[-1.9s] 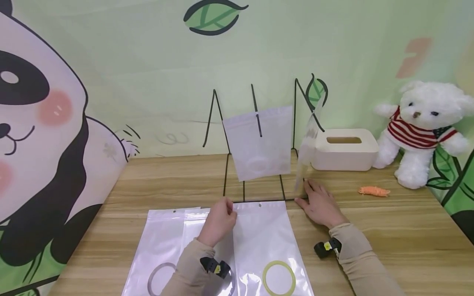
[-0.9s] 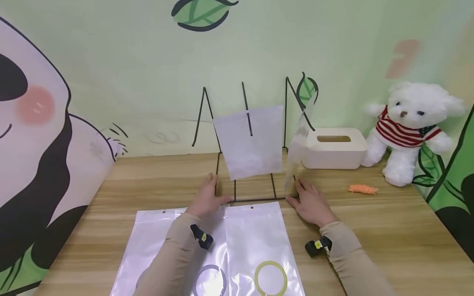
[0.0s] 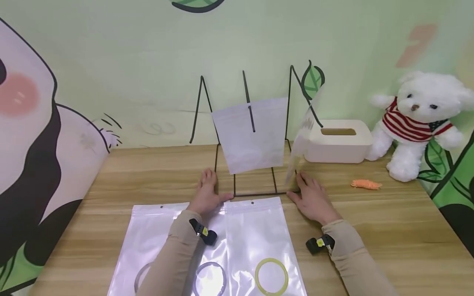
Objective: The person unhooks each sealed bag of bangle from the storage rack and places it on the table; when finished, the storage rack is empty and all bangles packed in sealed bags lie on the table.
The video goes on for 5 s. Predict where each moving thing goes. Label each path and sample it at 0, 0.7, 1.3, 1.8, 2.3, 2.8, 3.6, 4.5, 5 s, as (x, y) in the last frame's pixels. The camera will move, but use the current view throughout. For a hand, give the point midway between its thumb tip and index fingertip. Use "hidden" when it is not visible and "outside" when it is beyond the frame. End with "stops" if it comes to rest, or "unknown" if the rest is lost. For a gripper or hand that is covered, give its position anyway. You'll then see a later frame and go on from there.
sealed bag with yellow bangle: (301, 138) (301, 138) (301, 138) (301, 138) (301, 138) (304, 134) (304, 134) (305, 139) (311, 136)
right hand: (288, 179) (296, 178) (328, 112) (320, 94) (318, 92) (317, 94) (316, 94) (321, 100) (330, 104)

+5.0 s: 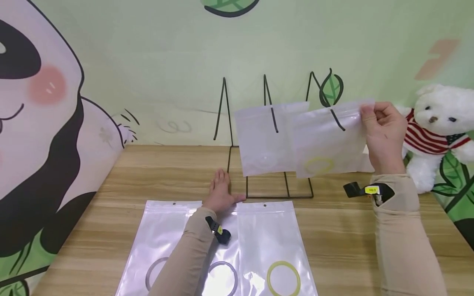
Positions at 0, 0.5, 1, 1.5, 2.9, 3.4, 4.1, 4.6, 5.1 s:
sealed bag with yellow bangle: (332, 141) (333, 146) (334, 147) (336, 147) (344, 156) (345, 159) (349, 162) (351, 166) (355, 178)
right hand: (350, 110) (354, 112) (356, 114) (358, 115) (366, 122) (370, 125) (373, 127) (378, 128) (384, 142)

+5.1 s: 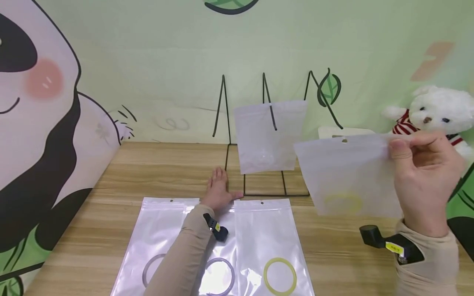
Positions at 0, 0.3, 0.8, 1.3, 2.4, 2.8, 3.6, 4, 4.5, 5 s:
sealed bag with yellow bangle: (352, 176) (349, 190) (340, 197) (332, 209) (337, 230) (337, 241) (333, 248) (326, 248) stops
right hand: (380, 141) (376, 153) (370, 162) (355, 169) (342, 177) (339, 184) (336, 191) (329, 186) (314, 178) (300, 173)

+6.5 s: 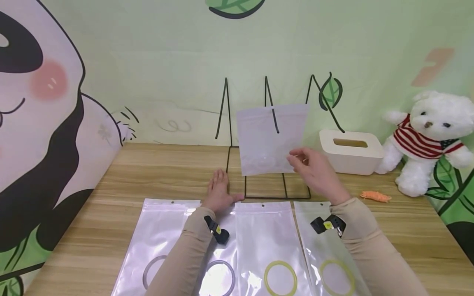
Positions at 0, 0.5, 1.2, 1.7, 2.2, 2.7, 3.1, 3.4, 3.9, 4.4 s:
right hand: (281, 155) (277, 156) (277, 150) (283, 142) (288, 136) (290, 133) (290, 134) (291, 135) (291, 136) (289, 138)

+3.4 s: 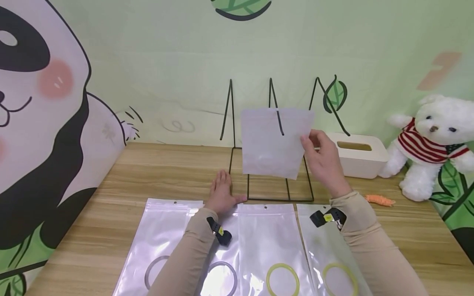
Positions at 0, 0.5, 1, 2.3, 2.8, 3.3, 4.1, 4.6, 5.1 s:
sealed bag with pale white bangle: (276, 143) (277, 144) (276, 144) (278, 146) (278, 147) (278, 149) (275, 147) (276, 149) (278, 152)

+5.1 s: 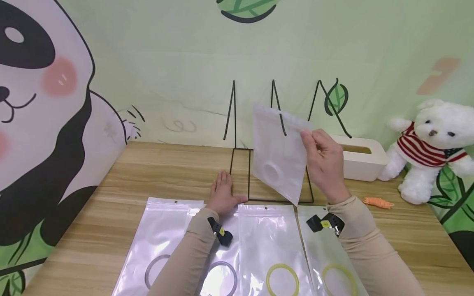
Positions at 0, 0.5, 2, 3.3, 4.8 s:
sealed bag with pale white bangle: (281, 153) (285, 154) (288, 161) (291, 166) (292, 173)
right hand: (296, 141) (299, 139) (301, 141) (306, 146) (308, 151)

